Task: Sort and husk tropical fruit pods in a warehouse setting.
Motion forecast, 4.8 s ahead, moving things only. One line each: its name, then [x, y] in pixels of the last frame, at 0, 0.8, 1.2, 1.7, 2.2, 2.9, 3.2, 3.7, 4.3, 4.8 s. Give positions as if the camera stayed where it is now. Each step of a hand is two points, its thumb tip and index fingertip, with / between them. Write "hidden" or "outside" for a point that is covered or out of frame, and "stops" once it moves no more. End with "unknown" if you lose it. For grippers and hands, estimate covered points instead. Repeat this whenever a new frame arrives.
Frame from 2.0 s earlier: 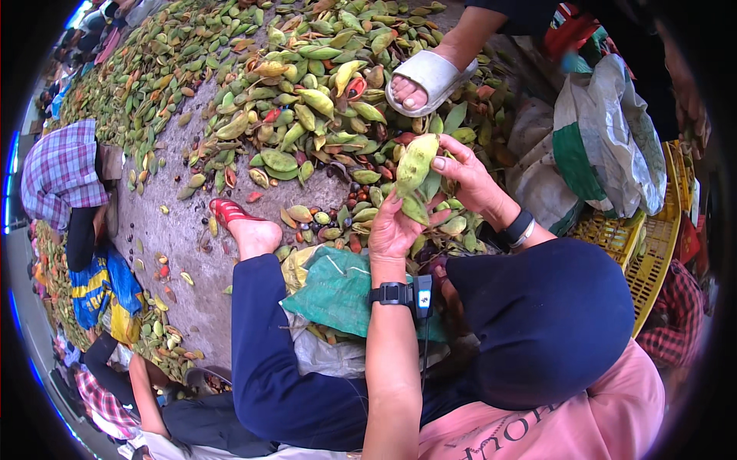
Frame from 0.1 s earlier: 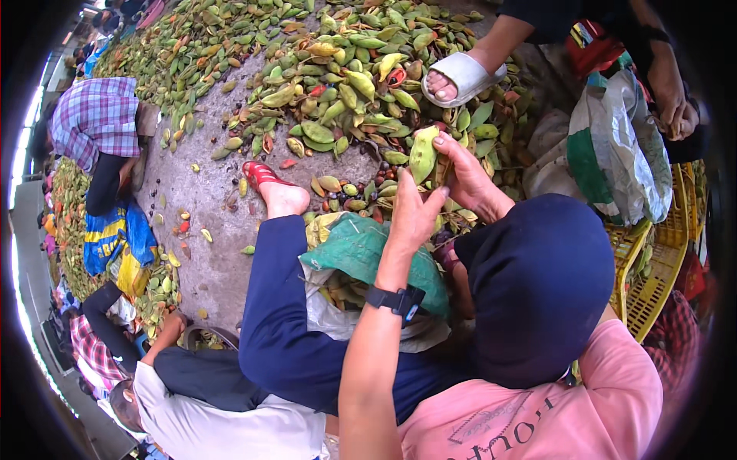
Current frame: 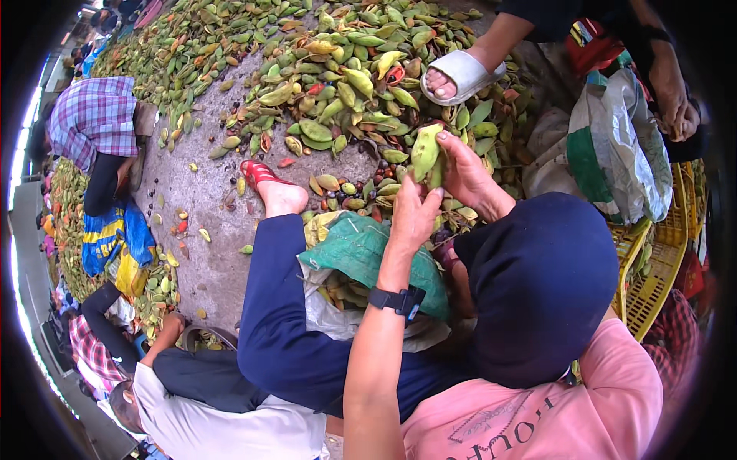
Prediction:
large pale green pod: [425, 152] [432, 225] hidden hidden hidden hidden hidden hidden hidden hidden
slender green pod: hidden [388, 177] [386, 275] hidden hidden hidden hidden hidden hidden hidden
split yellow-green pod: hidden [454, 188] [435, 168] [442, 184] [451, 170] [455, 182] [453, 184] [466, 196] [450, 182] hidden
left hand: [442, 188]/[429, 169] [379, 211]/[403, 190] [378, 283]/[364, 258] [453, 191]/[441, 180] [457, 174]/[450, 163] [459, 181]/[454, 197] [455, 189]/[444, 199] [460, 188]/[458, 198] [438, 192]/[447, 175] [481, 229]/[485, 223]
right hand: [442, 136]/[422, 131] [448, 158]/[432, 168] [448, 151]/[428, 150] [441, 144]/[431, 167] [470, 144]/[459, 158] [454, 207]/[462, 178] [453, 207]/[454, 186] [477, 187]/[472, 177] [656, 150]/[661, 141] [563, 229]/[571, 210]

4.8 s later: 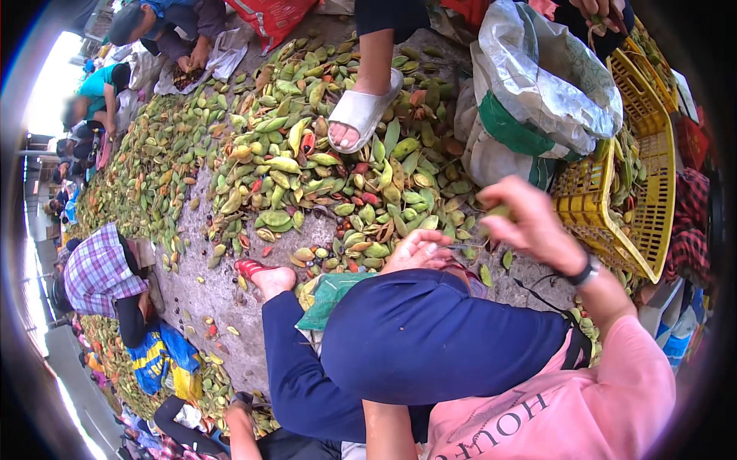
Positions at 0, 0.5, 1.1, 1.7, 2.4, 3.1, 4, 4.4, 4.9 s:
small yellow-green pod: hidden [421, 180] [397, 222] [393, 230] [372, 251] [379, 255] [391, 241] [395, 244] hidden
green pod: hidden hidden hidden hidden hidden hidden [413, 225] [410, 214] [398, 226]
left hand: [431, 244]/[436, 235] [392, 240]/[398, 234] [399, 230]/[400, 222] [391, 235]/[390, 237] [378, 259]/[371, 239] [398, 247]/[397, 240] [409, 230]/[405, 215] [414, 233]/[405, 221] [392, 230]/[398, 228]
right hand: [494, 214]/[493, 193] [432, 197]/[429, 179] [396, 219]/[394, 218] [402, 247]/[392, 225] [562, 72]/[560, 58] [411, 177]/[408, 161] [411, 205]/[409, 207] [408, 219]/[402, 217] [410, 239]/[403, 223]

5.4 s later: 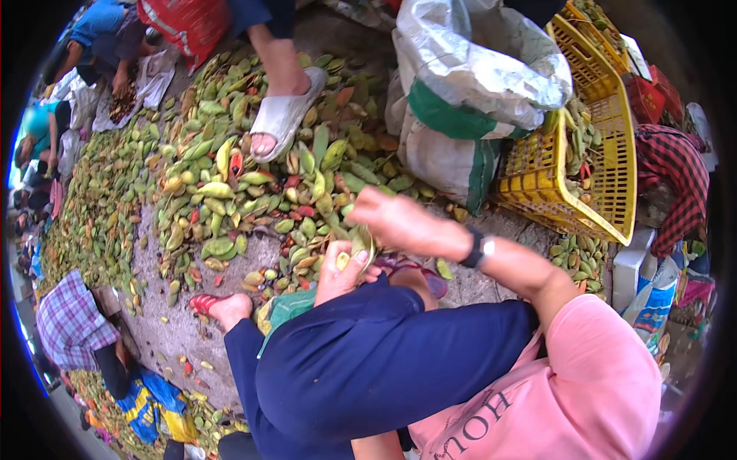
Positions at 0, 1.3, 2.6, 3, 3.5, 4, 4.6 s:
green pod: [362, 242] [345, 243] [336, 247] [328, 252] [334, 259] [332, 251] [330, 245]
pointed yellow-green pod: hidden [379, 211] [345, 230] [342, 234] [351, 251] [350, 235] [345, 227]
left hand: [362, 251]/[357, 243] [365, 242]/[353, 235] [360, 239]/[341, 235] [346, 244]/[338, 235] [351, 259]/[348, 254] [354, 249]/[346, 237] [352, 240]/[341, 223]
right hand: [376, 226]/[358, 216] [395, 213]/[370, 203] [343, 219]/[347, 227] [348, 229]/[347, 228] [362, 269]/[351, 245] [422, 135]/[425, 122] [388, 237]/[372, 177]

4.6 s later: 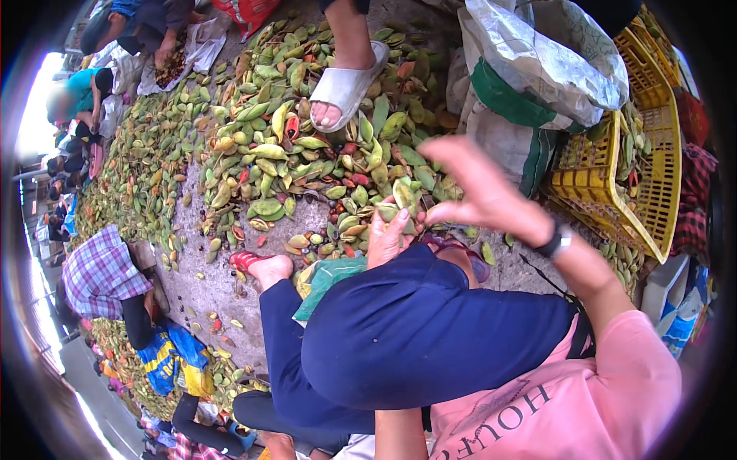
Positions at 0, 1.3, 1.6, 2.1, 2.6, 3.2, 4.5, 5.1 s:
small brownish-green pod: hidden hidden [385, 153] [398, 190] [400, 197] [412, 207] [376, 244] hidden
left hand: [409, 209]/[400, 191] [387, 220]/[394, 210] [384, 209]/[387, 198] [387, 201]/[396, 200] [397, 202]/[403, 214] [418, 206]/[421, 214] [373, 227]/[370, 221] [423, 209]/[419, 199]
right hand: [448, 208]/[441, 148] [370, 142]/[362, 136] [383, 171]/[386, 157] [388, 199]/[393, 197] [408, 222]/[411, 195] [416, 218]/[421, 211] [585, 23]/[587, 15] [442, 180]/[442, 170]

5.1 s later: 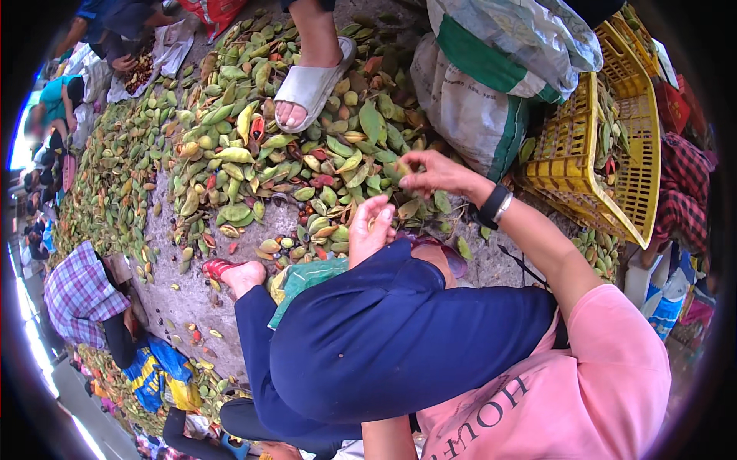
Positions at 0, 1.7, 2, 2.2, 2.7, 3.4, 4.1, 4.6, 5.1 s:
yellowish pod: [403, 168] [366, 227] [342, 231] [338, 230] [342, 224] [338, 316] hidden hidden hidden
small olive pod: hidden hidden hidden hidden hidden [324, 325] [329, 302] [325, 265] [333, 265]
green pod with orange seeds: hidden hidden hidden hidden hidden hidden [354, 141] [337, 240] [328, 237]
left hand: [389, 209]/[385, 199] [364, 240]/[359, 207] [360, 228]/[354, 224] [356, 218]/[354, 219] [358, 216]/[358, 208] [335, 324]/[318, 312] [344, 288]/[335, 278] [341, 251]/[332, 238] [340, 248]/[335, 238]
right hand: [408, 177]/[407, 166] [543, 4]/outside [355, 141]/[355, 136] [351, 140]/[351, 135] [378, 173]/[377, 158] [381, 137]/[381, 140] [363, 146]/[351, 131] [344, 257]/[330, 244] [325, 242]/[324, 234]

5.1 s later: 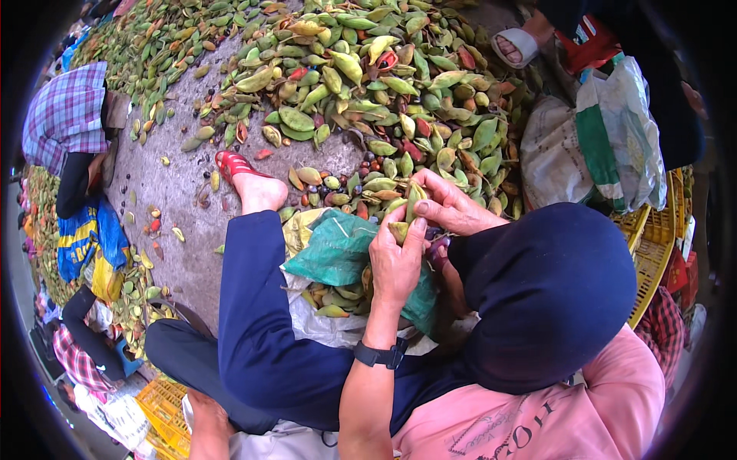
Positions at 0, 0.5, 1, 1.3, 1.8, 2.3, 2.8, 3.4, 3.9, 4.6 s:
green pod with orange seeds: [415, 201] [417, 207] [420, 219] [420, 216] hidden hidden hidden hidden hidden hidden
long green pod: hidden hidden hidden hidden hidden hidden hidden [575, 204] [653, 259] hidden
left hand: [423, 218]/[412, 207] [409, 210]/[410, 206] [426, 224]/[416, 228] [427, 227]/[415, 221] [411, 244]/[408, 233] [389, 238]/[384, 216] [396, 202]/[398, 186] [441, 211]/[439, 188] [365, 214]/[365, 207] [377, 216]/[380, 210]
right hand: [417, 203]/[409, 196] [416, 244]/[409, 195] [421, 229]/[410, 213] [431, 216]/[415, 197] [496, 199]/[491, 167] [648, 102]/[649, 101] [476, 202]/[476, 145] [572, 246]/[590, 211] [649, 260]/[662, 251] [483, 179]/[475, 157]

